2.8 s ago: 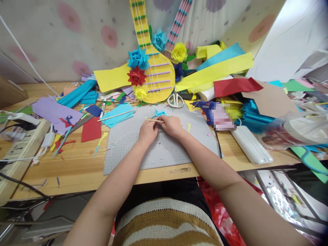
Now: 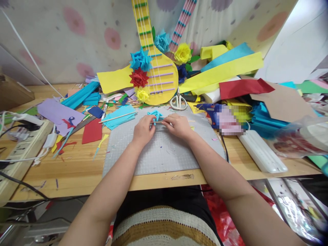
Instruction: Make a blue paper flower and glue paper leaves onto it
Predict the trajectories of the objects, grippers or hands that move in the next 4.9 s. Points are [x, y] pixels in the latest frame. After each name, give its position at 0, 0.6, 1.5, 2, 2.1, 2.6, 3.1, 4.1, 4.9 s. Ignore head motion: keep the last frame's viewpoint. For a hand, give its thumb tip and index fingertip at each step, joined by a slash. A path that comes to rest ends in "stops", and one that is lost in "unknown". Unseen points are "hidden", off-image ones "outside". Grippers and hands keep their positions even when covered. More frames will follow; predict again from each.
thin wooden stick: [168, 123] [170, 123] [170, 122] [171, 123] [171, 122] [172, 126] [173, 127] [170, 128] [174, 132]
left hand: [152, 126]/[156, 119] [154, 124]/[156, 121] [152, 121]/[155, 118] [157, 122]/[158, 122] [157, 123]/[158, 123] [156, 125]/[157, 125] [157, 126]/[157, 126] [155, 125]/[155, 128] [156, 120]/[156, 123]
right hand: [163, 123]/[163, 124] [162, 122]/[163, 123] [163, 121]/[163, 123] [160, 123]/[167, 124] [160, 123]/[167, 124] [159, 125]/[167, 129] [159, 124]/[168, 132] [160, 122]/[162, 125] [157, 125]/[159, 128]

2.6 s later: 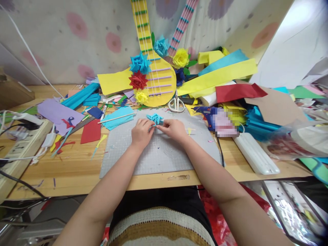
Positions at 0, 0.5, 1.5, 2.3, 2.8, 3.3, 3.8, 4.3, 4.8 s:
blue paper flower: [155, 119] [156, 120] [155, 120] [156, 117] [160, 114] [160, 112] [159, 108] [160, 110] [161, 111]
thin wooden stick: [169, 127] [170, 129] [167, 130] [171, 133] [170, 131] [167, 129] [168, 126] [168, 128] [170, 134]
left hand: [154, 127]/[155, 126] [155, 127]/[155, 128] [154, 127]/[153, 129] [154, 122]/[154, 125] [155, 121]/[155, 123] [155, 117]/[155, 119] [154, 113]/[153, 115] stops
right hand: [157, 126]/[165, 130] [157, 126]/[166, 133] [158, 124]/[160, 127] [155, 126]/[157, 129] [165, 119]/[166, 112] [159, 119]/[164, 112] [156, 115]/[161, 109] [158, 117]/[159, 114] [163, 119]/[162, 111]

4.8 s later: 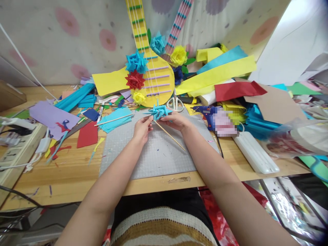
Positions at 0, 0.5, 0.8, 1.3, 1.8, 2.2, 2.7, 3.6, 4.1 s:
blue paper flower: [160, 112] [159, 112] [159, 112] [152, 111] [152, 109] [150, 110] [149, 112] [148, 114] [147, 115]
thin wooden stick: [169, 135] [165, 137] [166, 135] [165, 130] [163, 124] stops
left hand: [155, 115]/[152, 117] [153, 116]/[151, 116] [151, 116]/[150, 117] [145, 113]/[144, 116] [146, 117]/[145, 114] [146, 117]/[144, 115] [146, 115]/[138, 121] [146, 116]/[140, 119] [145, 117]/[140, 120]
right hand: [162, 120]/[160, 112] [161, 118]/[161, 110] [159, 118]/[159, 111] [153, 124]/[157, 124] [154, 122]/[159, 123] [154, 123]/[159, 125] [153, 124]/[159, 126] [153, 122]/[159, 126] [156, 120]/[158, 126]

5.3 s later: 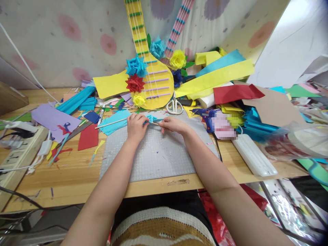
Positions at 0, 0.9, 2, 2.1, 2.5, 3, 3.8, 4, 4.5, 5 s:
left hand: [149, 123]/[149, 122] [145, 124]/[143, 120] [145, 124]/[145, 123] [146, 124]/[145, 123] [146, 129]/[145, 132] [147, 130]/[147, 131] [149, 128]/[148, 127] [150, 128]/[148, 128] [147, 127]/[146, 127] [147, 127]/[147, 126]
right hand: [157, 123]/[164, 132] [157, 122]/[162, 128] [156, 124]/[160, 127] [157, 125]/[160, 127] [157, 131]/[160, 133] [161, 130]/[161, 134] stops

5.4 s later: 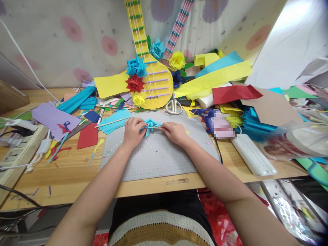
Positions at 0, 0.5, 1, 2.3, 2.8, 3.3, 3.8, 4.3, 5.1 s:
thin wooden stick: [163, 128] [164, 127] [166, 127] [165, 131] [166, 132] [169, 130] [172, 130] stops
left hand: [146, 128]/[147, 127] [146, 128]/[144, 126] [144, 127]/[141, 124] [149, 133]/[147, 125] [152, 135]/[155, 130] [151, 133]/[152, 131] [150, 132]/[153, 131] [150, 131]/[153, 130] [150, 129]/[151, 129]
right hand: [162, 129]/[161, 129] [163, 128]/[163, 128] [165, 128]/[165, 128] [158, 131]/[158, 131] [159, 132]/[155, 132] [156, 133]/[157, 132] [155, 133]/[158, 131] [154, 131]/[159, 132] [154, 129]/[158, 131]

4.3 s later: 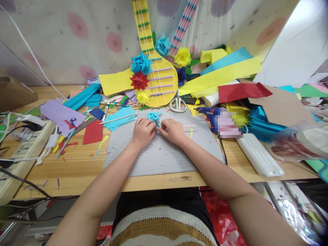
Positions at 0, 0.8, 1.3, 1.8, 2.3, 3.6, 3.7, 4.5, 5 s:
thin wooden stick: [176, 127] [176, 126] [175, 131] [181, 124] [171, 126] stops

